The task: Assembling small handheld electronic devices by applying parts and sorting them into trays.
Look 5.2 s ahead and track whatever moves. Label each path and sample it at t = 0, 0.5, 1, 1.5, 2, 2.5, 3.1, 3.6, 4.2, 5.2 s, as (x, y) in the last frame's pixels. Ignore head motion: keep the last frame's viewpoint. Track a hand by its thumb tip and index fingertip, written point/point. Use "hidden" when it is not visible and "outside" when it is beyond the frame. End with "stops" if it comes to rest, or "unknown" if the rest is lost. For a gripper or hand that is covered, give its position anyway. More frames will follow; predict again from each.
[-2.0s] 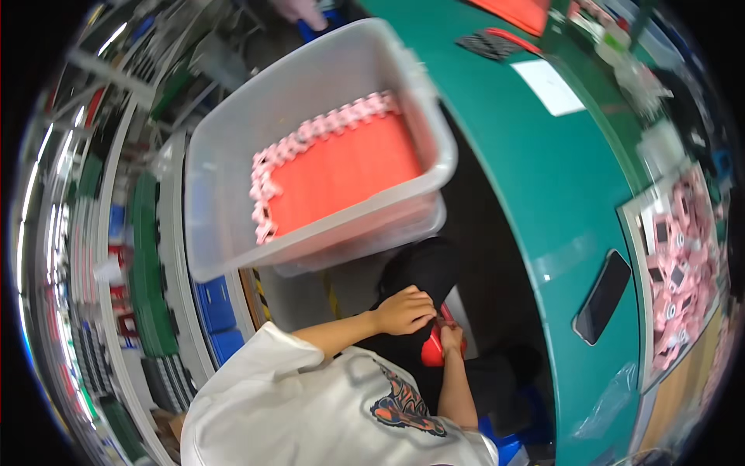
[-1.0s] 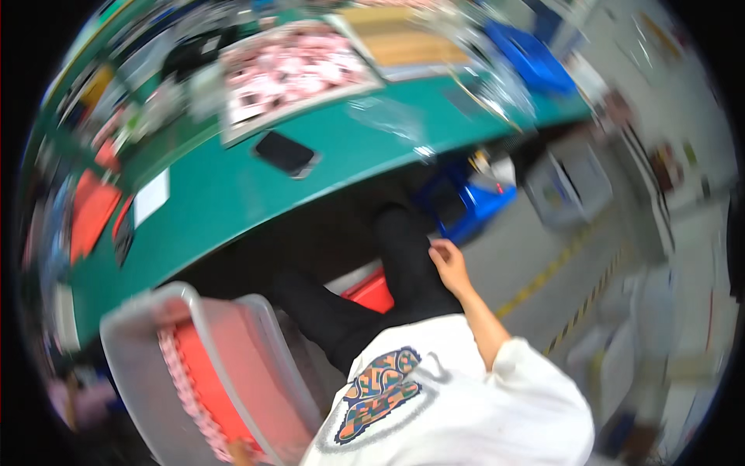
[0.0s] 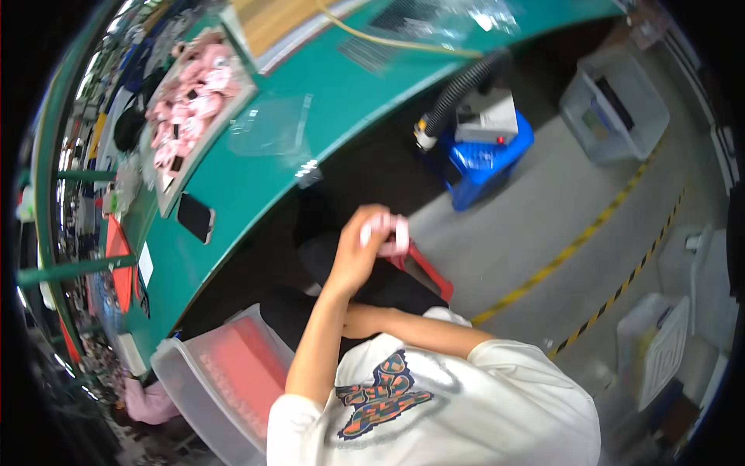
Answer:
pink toy camera: (389, 234) (430, 167) (435, 167) (437, 173) (326, 239) (336, 272) (331, 268) (332, 267) (337, 271) (334, 281)
black sticker sheet in clear plastic sleeve: (402, 16) (402, 16) (402, 16) (402, 16) (402, 16) (402, 16) (394, 21) (343, 65) (363, 68) (272, 86)
clear gridded sticker sheet: (369, 52) (369, 52) (369, 52) (369, 52) (369, 52) (369, 52) (364, 46) (314, 103) (312, 124) (312, 124)
left hand: (384, 230)/(386, 217) (429, 160)/(429, 154) (431, 160)/(433, 153) (432, 165)/(435, 159) (321, 228)/(323, 216) (323, 269)/(328, 260) (315, 264)/(321, 255) (317, 263)/(324, 254) (321, 265)/(329, 256) (316, 271)/(323, 260)
right hand: (332, 329)/(329, 329) (342, 321)/(334, 311) (348, 329)/(335, 317) (343, 323)/(328, 308) (350, 283)/(343, 285) (298, 163)/(285, 155) (379, 73)/(386, 55) (360, 128)/(354, 103) (411, 81)/(394, 67) (317, 67)/(317, 55)

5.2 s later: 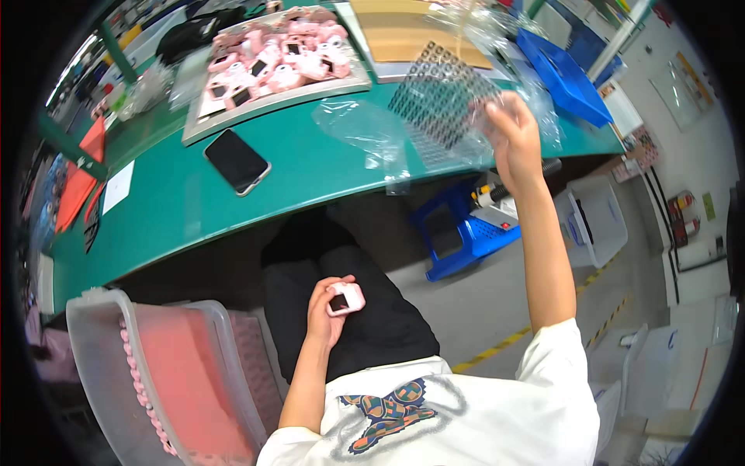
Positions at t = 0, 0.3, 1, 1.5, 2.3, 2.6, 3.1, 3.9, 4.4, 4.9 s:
pink toy camera: (345, 299) (351, 306) (371, 331) (373, 341) (371, 343) (363, 340) (362, 364) (360, 350) (357, 351) (342, 339)
black sticker sheet in clear plastic sleeve: (442, 96) (366, 159) (306, 271) (319, 288) (329, 290) (320, 287) (340, 302) (346, 306) stops
left hand: (329, 284)/(338, 275) (332, 285)/(350, 270) (332, 298)/(364, 289) (334, 304)/(368, 290) (341, 302)/(375, 296) (323, 299)/(360, 286) (340, 332)/(366, 309) (349, 328)/(360, 329) (349, 327)/(356, 328) (341, 321)/(344, 322)
right hand: (490, 110)/(490, 102) (418, 176)/(421, 176) (376, 291)/(362, 282) (375, 302)/(365, 298) (412, 304)/(404, 307) (415, 332)/(408, 331) (395, 287)/(386, 284) (392, 305)/(392, 299) (390, 303)/(391, 298) (388, 294)/(388, 289)

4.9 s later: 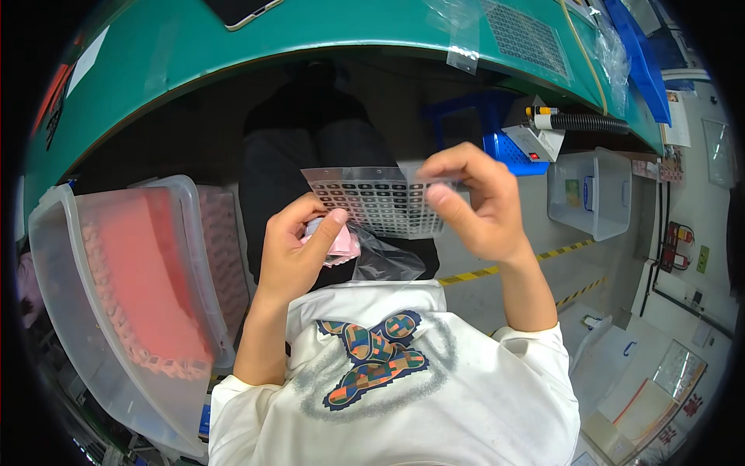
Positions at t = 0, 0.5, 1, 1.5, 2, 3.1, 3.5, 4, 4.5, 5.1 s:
pink toy camera: (336, 242) (336, 239) (354, 270) (381, 287) (374, 284) (351, 269) (352, 285) (364, 284) (372, 290) (368, 293)
black sticker sheet in clear plastic sleeve: (372, 200) (378, 207) (389, 134) (332, 194) (314, 204) (309, 212) (315, 207) (314, 218) (319, 235) (329, 213)
narrow strip of black stickers: hidden hidden hidden (393, 182) (378, 196) (387, 200) (404, 191) (379, 205) (375, 158) (394, 152)
left hand: (340, 217)/(343, 219) (344, 221)/(344, 223) (365, 258)/(363, 236) (360, 243)/(384, 227) (357, 261)/(376, 231) (347, 239)/(350, 220) (345, 252)/(357, 231) (355, 249)/(380, 223) (366, 263)/(386, 242) (360, 270)/(380, 256)
right hand: (424, 196)/(426, 189) (432, 185)/(433, 188) (433, 186)/(432, 191) (403, 248)/(401, 258) (404, 258)/(410, 264) (434, 187)/(428, 193) (450, 172)/(441, 179) (423, 190)/(412, 176) (398, 191)/(389, 194) (423, 163)/(413, 172)

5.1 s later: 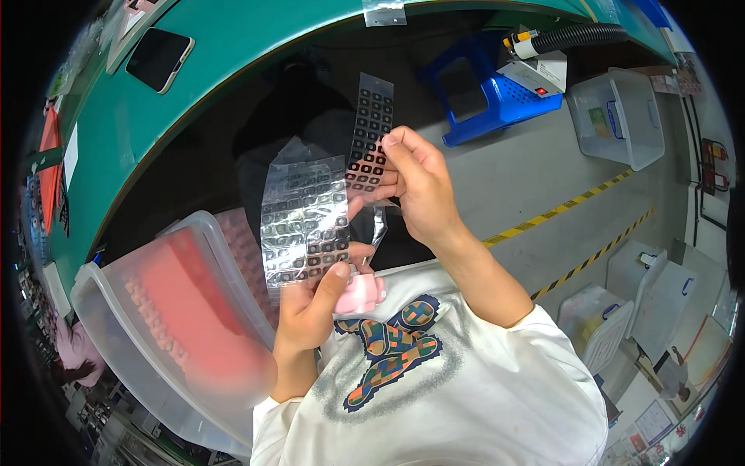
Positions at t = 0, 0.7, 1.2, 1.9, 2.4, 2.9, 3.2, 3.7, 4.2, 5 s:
pink toy camera: (359, 292) (367, 301) (369, 255) hidden hidden (143, 194) (118, 212) (431, 123) (487, 82) (230, 1)
black sticker sheet in clear plastic sleeve: (305, 221) (322, 200) (276, 164) hidden outside stops
narrow strip of black stickers: (370, 134) (390, 119) (465, 104) (542, 147) (513, 149) outside outside outside stops
left hand: (345, 271)/(364, 251) (355, 280)/(376, 248) (343, 231)/(371, 165) unknown
right hand: (386, 141)/(379, 154) (408, 124)/(396, 134) (488, 113)/(476, 118) (553, 159)/(544, 154) (527, 156)/(523, 157) outside outside (473, 192)/(474, 169) (502, 193)/(506, 176) outside

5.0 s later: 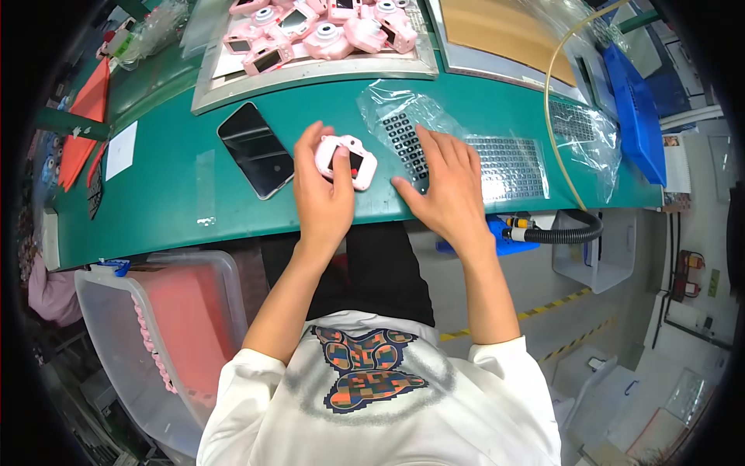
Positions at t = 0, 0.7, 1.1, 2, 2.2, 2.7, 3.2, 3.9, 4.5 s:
narrow strip of black stickers: (405, 147) (399, 135) (396, 145) (389, 287) (381, 286) (305, 236) (325, 195) (326, 192) (319, 193)
left hand: (341, 154)/(324, 130) (338, 184)/(328, 158) (339, 189)/(325, 163) (382, 260)/(394, 247) (376, 260)/(391, 251) (302, 226)/(314, 223) (339, 181)/(340, 151) (339, 172)/(338, 150) (341, 171)/(339, 156)
right hand: (413, 174)/(419, 134) (408, 152)/(418, 114) (409, 149)/(411, 110) (413, 261)/(408, 253) (402, 268)/(400, 264) (384, 193)/(382, 190) (360, 166)/(354, 167) (359, 166)/(351, 167) (365, 162)/(355, 148)

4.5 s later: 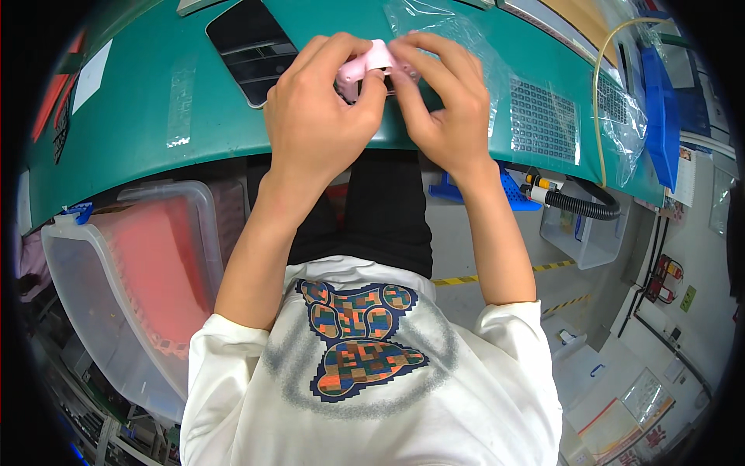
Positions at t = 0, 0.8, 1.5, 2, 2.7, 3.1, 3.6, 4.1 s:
pink toy camera: (375, 70) (383, 72) outside hidden hidden hidden hidden hidden
narrow strip of black stickers: (332, 102) (319, 100) (281, 221) (355, 196) (321, 214) (339, 201) (345, 195) (363, 207)
left hand: (368, 78)/(368, 59) (343, 92)/(340, 57) (285, 219)/(276, 182) (356, 203)/(369, 158) (359, 223)/(391, 232) (371, 203)/(401, 205) (376, 194)/(407, 195) (386, 209)/(420, 214)
right hand: (399, 73)/(392, 52) (415, 86)/(403, 50) outside (403, 183)/(394, 183) (408, 226)/(407, 220) (410, 217)/(414, 204) (412, 208)/(412, 191) (437, 236)/(439, 232)

